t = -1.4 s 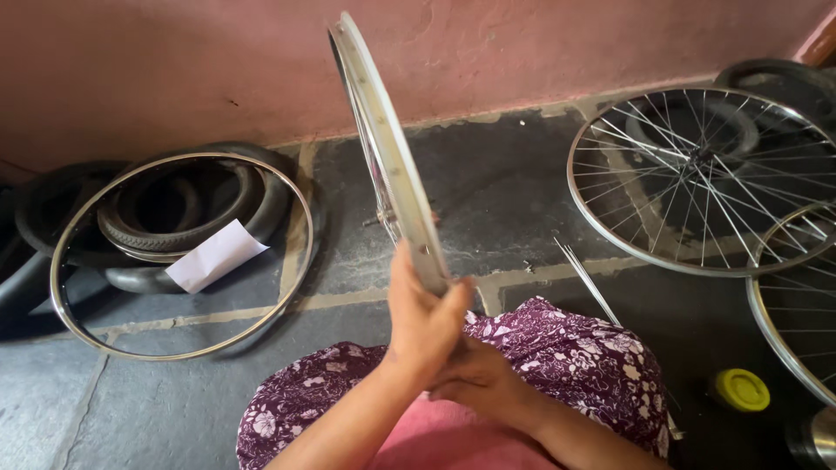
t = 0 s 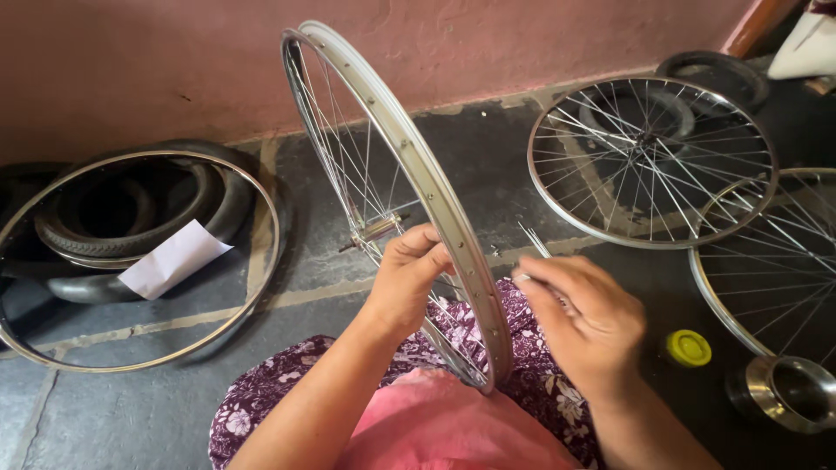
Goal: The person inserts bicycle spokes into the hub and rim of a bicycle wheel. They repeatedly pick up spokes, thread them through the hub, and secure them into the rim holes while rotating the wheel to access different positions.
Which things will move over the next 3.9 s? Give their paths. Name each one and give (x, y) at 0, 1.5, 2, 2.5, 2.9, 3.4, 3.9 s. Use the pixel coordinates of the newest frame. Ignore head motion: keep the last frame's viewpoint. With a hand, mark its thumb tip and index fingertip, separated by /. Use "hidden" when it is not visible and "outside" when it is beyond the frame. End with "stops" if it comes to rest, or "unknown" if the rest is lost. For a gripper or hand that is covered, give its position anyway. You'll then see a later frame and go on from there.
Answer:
partly laced bicycle wheel with silver hub: (389, 219) (371, 224) stops
small metal spoke nipple: (522, 277) (451, 268) (454, 268) hidden hidden hidden hidden
left hand: (451, 248)/(461, 246) (448, 267)/(461, 254) (448, 264)/(463, 259) (443, 263)/(460, 263) (444, 265)/(461, 265) (436, 263)/(461, 243) (399, 238)/(386, 222)
right hand: (529, 283)/(530, 265) (465, 280)/(452, 267) (479, 310)/(473, 283) (475, 359)/(507, 333) (474, 360)/(502, 336) (471, 359)/(495, 338) (466, 356)/(488, 338)

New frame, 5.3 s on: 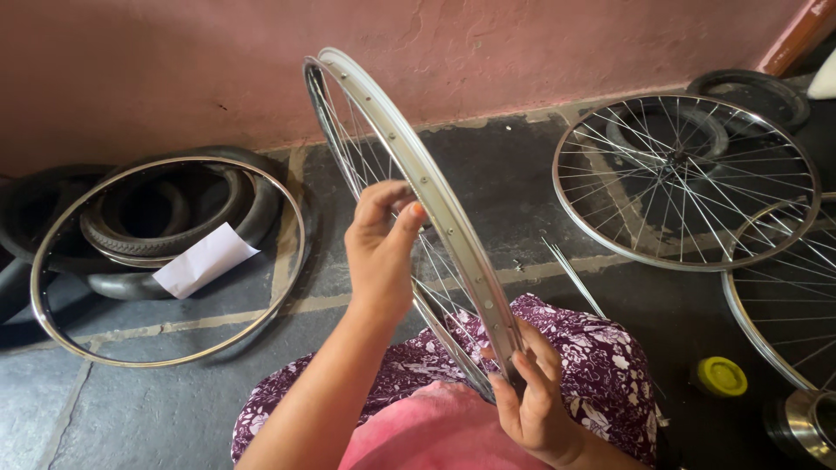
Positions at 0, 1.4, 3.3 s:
partly laced bicycle wheel with silver hub: (411, 228) (402, 234) (384, 179)
left hand: (422, 211)/(418, 193) (464, 280)/(479, 271) (383, 105)/(344, 80)
right hand: (494, 372)/(514, 352) (489, 377)/(505, 355) (625, 346)/(627, 345)

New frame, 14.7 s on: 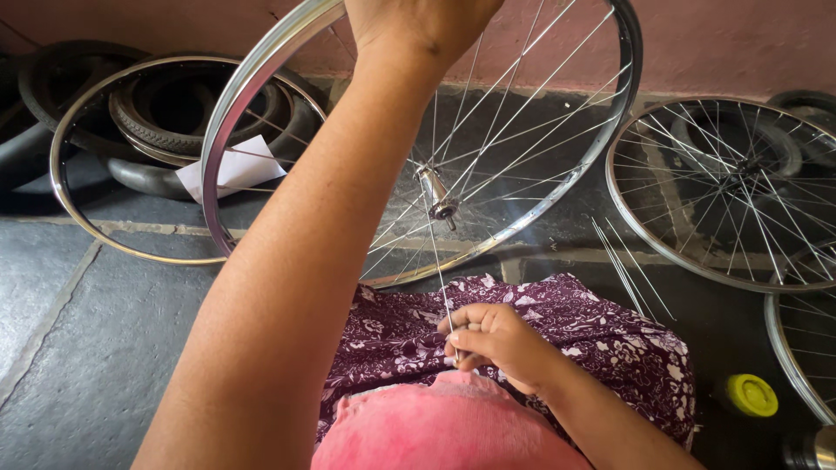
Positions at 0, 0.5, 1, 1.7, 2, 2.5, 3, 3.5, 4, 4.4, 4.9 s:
partly laced bicycle wheel with silver hub: hidden hidden (453, 153) (462, 146) (442, 136) (442, 138) (462, 137) (456, 145) (459, 153) (462, 147) (468, 150)
thin steel spoke: hidden hidden hidden hidden hidden hidden (600, 259) (601, 248) (603, 217) (548, 243) (523, 240)
right hand: (455, 339)/(441, 335) (504, 243)/(530, 197) (616, 273)/(620, 269) (644, 284)/(644, 287) (640, 284)/(640, 286) (625, 279)/(637, 280) (615, 280)/(624, 272) (648, 241)/(654, 235) (592, 221)/(594, 207) (526, 231)/(533, 220) (508, 225)/(511, 216)

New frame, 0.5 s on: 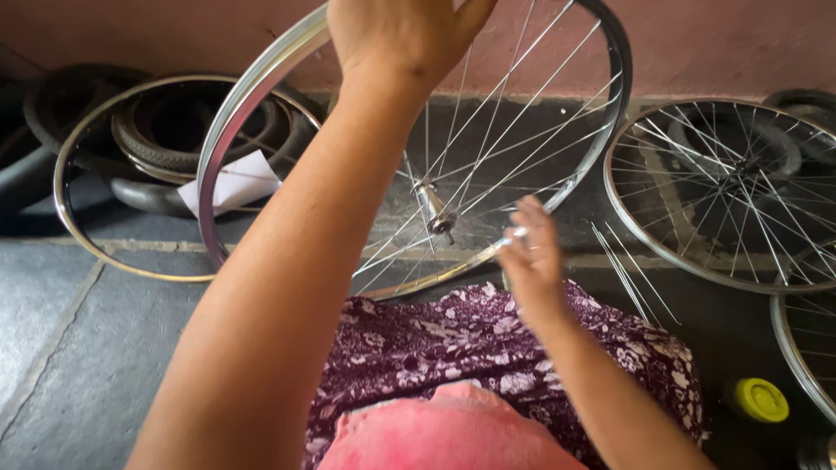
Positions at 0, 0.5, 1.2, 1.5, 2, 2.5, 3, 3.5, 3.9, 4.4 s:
partly laced bicycle wheel with silver hub: hidden (449, 164) (459, 155) (438, 146) (437, 149) (457, 147) (452, 156) (455, 163) (458, 157) (464, 160)
thin steel spoke: hidden hidden hidden hidden hidden (603, 263) (602, 253) (600, 224) (546, 252) (522, 248)
right hand: (503, 252)/(527, 205) (619, 277)/(623, 273) (648, 288)/(649, 291) (644, 288)/(644, 290) (629, 283)/(641, 284) (618, 285)/(627, 275) (650, 244)/(656, 238) (589, 228)/(591, 215) (524, 240)/(531, 229) (506, 234)/(509, 224)

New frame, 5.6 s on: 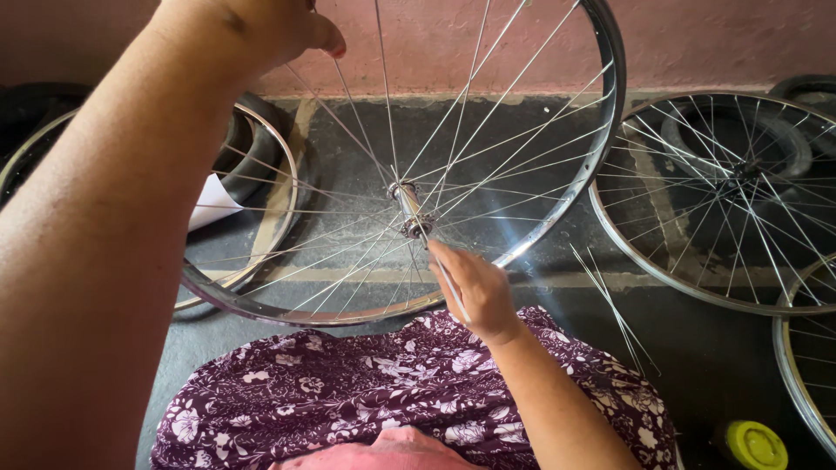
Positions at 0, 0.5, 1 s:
left hand: (341, 52)/(308, 17) (353, 52)/(320, 18) (293, 101)/(276, 82)
right hand: (434, 267)/(435, 252) (460, 236)/(469, 207) (619, 268)/(630, 260)

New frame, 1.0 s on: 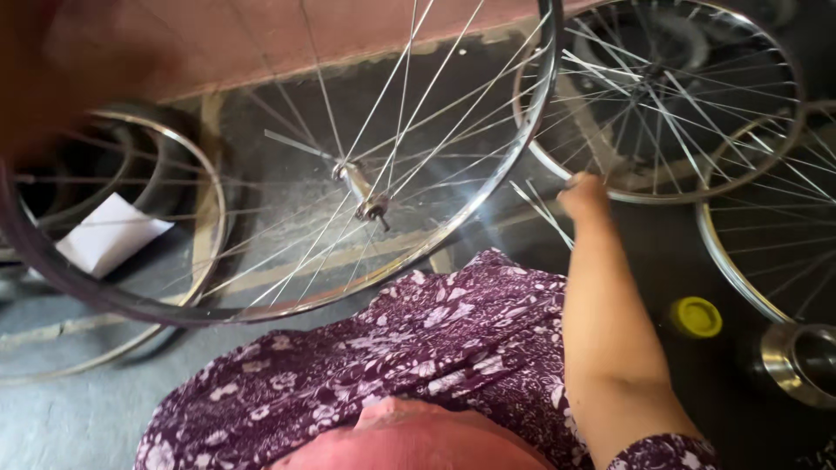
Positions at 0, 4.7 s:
right hand: (559, 191)/(568, 181) (356, 257)/(363, 226)

